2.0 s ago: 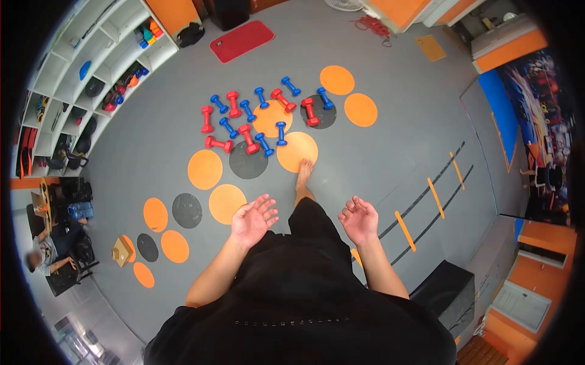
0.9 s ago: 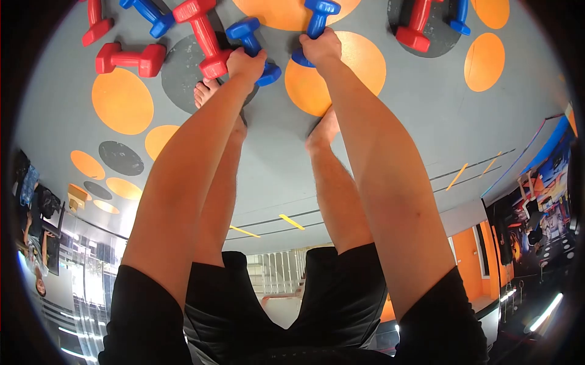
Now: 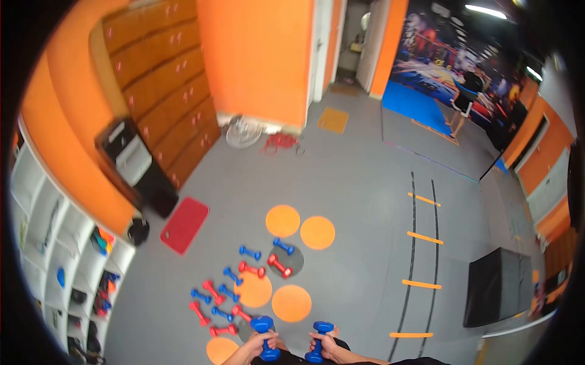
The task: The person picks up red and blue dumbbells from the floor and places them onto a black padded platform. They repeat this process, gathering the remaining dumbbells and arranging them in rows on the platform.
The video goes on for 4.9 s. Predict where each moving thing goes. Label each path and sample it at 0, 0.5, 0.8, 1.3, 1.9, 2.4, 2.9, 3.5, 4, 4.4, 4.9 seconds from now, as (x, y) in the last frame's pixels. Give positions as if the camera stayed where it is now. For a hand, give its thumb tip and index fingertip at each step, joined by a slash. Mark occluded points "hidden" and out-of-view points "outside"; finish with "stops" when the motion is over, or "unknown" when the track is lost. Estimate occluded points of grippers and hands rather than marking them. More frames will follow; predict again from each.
blue dumbbell: (266, 339) (398, 325) (450, 300) (494, 273) (520, 262) (526, 236) (526, 239) (521, 253) (518, 258) stops
blue dumbbell: (319, 342) (437, 332) (470, 327) (497, 316) (520, 294) (530, 258) (528, 258) (523, 257) (519, 263) stops
left hand: (276, 334)/(272, 336) (396, 324)/(393, 325) (445, 304)/(443, 302) (492, 276)/(490, 273) (519, 263)/(518, 262) (525, 240)/(525, 239) (527, 242)/(526, 242) (522, 256)/(520, 254) (520, 261)/(518, 259) (519, 261)/(517, 259) (517, 243)/(515, 243)
right hand: (310, 335)/(311, 337) (431, 322)/(430, 329) (468, 322)/(464, 329) (499, 314)/(496, 318) (521, 294)/(519, 296) (530, 255)/(529, 257) (529, 255)/(528, 257) (524, 255)/(524, 256) (522, 261)/(519, 265) (521, 262)/(519, 266) (522, 259)/(523, 262)

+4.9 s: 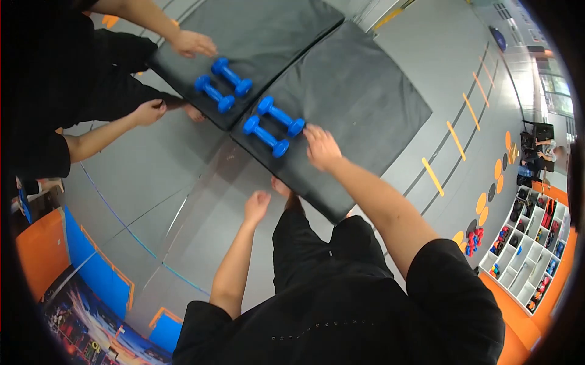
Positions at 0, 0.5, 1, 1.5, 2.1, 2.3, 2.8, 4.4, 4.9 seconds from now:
left hand: (269, 194)/(264, 193) (388, 246)/(384, 244) (466, 283)/(461, 284) (488, 261)/(483, 264) (506, 252)/(502, 254) (513, 251)/(509, 253) (516, 252)/(513, 254) (532, 293)/(531, 297) (496, 271)/(496, 272)
right hand: (309, 149)/(307, 131) (407, 258)/(406, 249) (453, 319)/(455, 314) (480, 291)/(481, 286) (494, 276)/(495, 273) (505, 272)/(506, 270) (509, 271)/(508, 269) (529, 305)/(528, 308) (502, 292)/(500, 294)

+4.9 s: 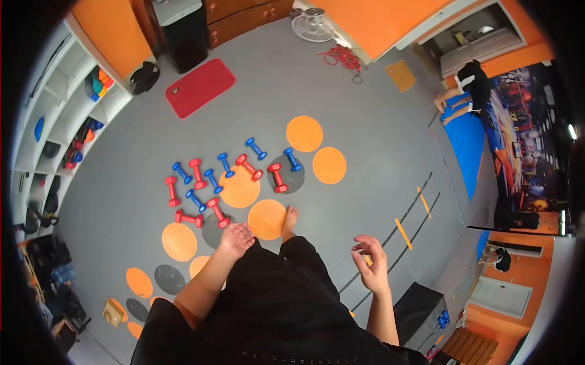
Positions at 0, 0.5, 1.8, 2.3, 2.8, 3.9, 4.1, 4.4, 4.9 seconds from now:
blue dumbbell: (256, 149) (256, 149) (265, 176) (321, 242) (415, 292) (455, 311) (454, 319) (451, 324) (446, 331)
blue dumbbell: (292, 160) (292, 160) (309, 159) (340, 167) hidden (437, 340) (437, 345) (438, 348) (435, 345)
left hand: (236, 223)/(244, 224) (257, 193)/(263, 194) (272, 175)/(269, 174) (320, 230)/(320, 233) (413, 296)/(415, 294) (453, 314)/(453, 313) (452, 322)/(452, 320) (450, 326)/(449, 325) (444, 333)/(444, 331)
right hand: (354, 253)/(358, 240) (309, 172)/(305, 172) (304, 164)/(305, 163) (332, 174)/(335, 170) (376, 281)/(375, 278) (436, 340)/(434, 341) (436, 345)/(434, 346) (436, 348)/(435, 349) (434, 343)/(433, 343)

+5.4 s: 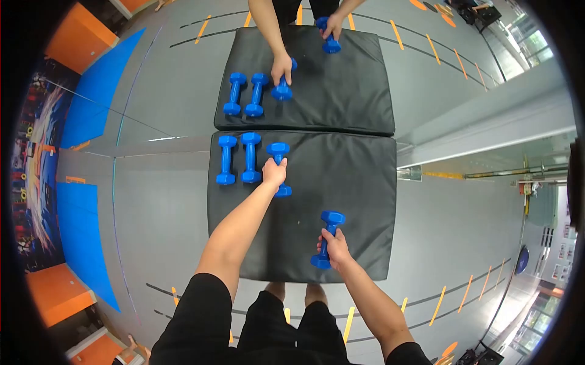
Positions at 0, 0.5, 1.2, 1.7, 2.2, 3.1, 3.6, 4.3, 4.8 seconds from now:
blue dumbbell: (280, 170) (276, 160) stops
blue dumbbell: (327, 240) (301, 162) (297, 156) (301, 160) stops
left hand: (282, 159)/(278, 164) (281, 148)/(273, 151) (286, 153)/(273, 152) (282, 314)/(281, 310) outside outside outside outside outside
right hand: (323, 229)/(325, 231) (295, 154)/(299, 156) (295, 156)/(308, 152) (360, 322)/(366, 317) outside outside outside outside outside

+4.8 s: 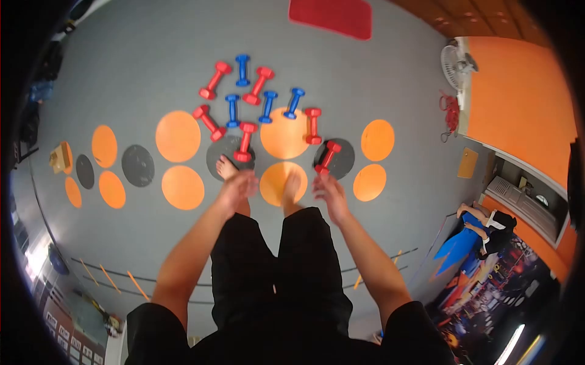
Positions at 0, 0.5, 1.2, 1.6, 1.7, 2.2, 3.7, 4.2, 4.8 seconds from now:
blue dumbbell: (268, 107) (268, 105) (247, 214) (253, 309) (252, 327) outside outside outside outside
blue dumbbell: (293, 103) (294, 104) (331, 162) (343, 240) (330, 257) outside outside outside outside
left hand: (246, 173)/(254, 174) (273, 111)/(264, 108) (265, 203)/(257, 198) (262, 301)/(258, 311) (258, 327)/(256, 332) outside outside outside outside
right hand: (325, 178)/(316, 180) (290, 104)/(296, 107) (327, 162)/(323, 154) (328, 238)/(347, 235) (308, 268)/(330, 262) outside outside outside outside

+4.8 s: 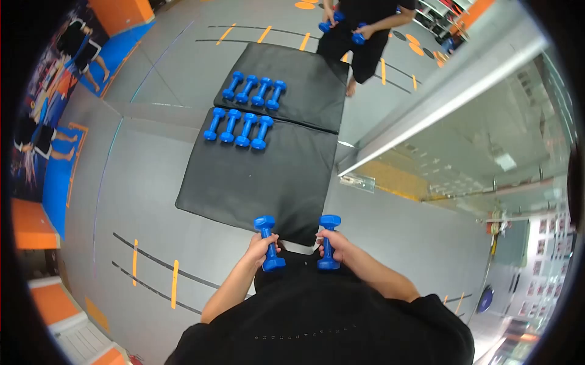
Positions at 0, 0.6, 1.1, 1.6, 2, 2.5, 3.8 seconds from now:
blue dumbbell: (269, 244) (279, 156) (279, 140) (282, 141) (276, 135) stops
blue dumbbell: (328, 243) (310, 164) (299, 144) (292, 138) (293, 139) (293, 141) hidden
left hand: (277, 236)/(275, 237) (282, 142)/(273, 143) (281, 130)/(275, 130) (283, 130)/(276, 129) (274, 131)/(268, 126) (250, 212)/(243, 210) (317, 284)/(315, 281)
right hand: (317, 234)/(321, 236) (302, 159)/(304, 161) (294, 141)/(296, 142) (287, 134)/(288, 135) (286, 131)/(294, 138) (288, 135)/(293, 139) (309, 233)/(309, 234)

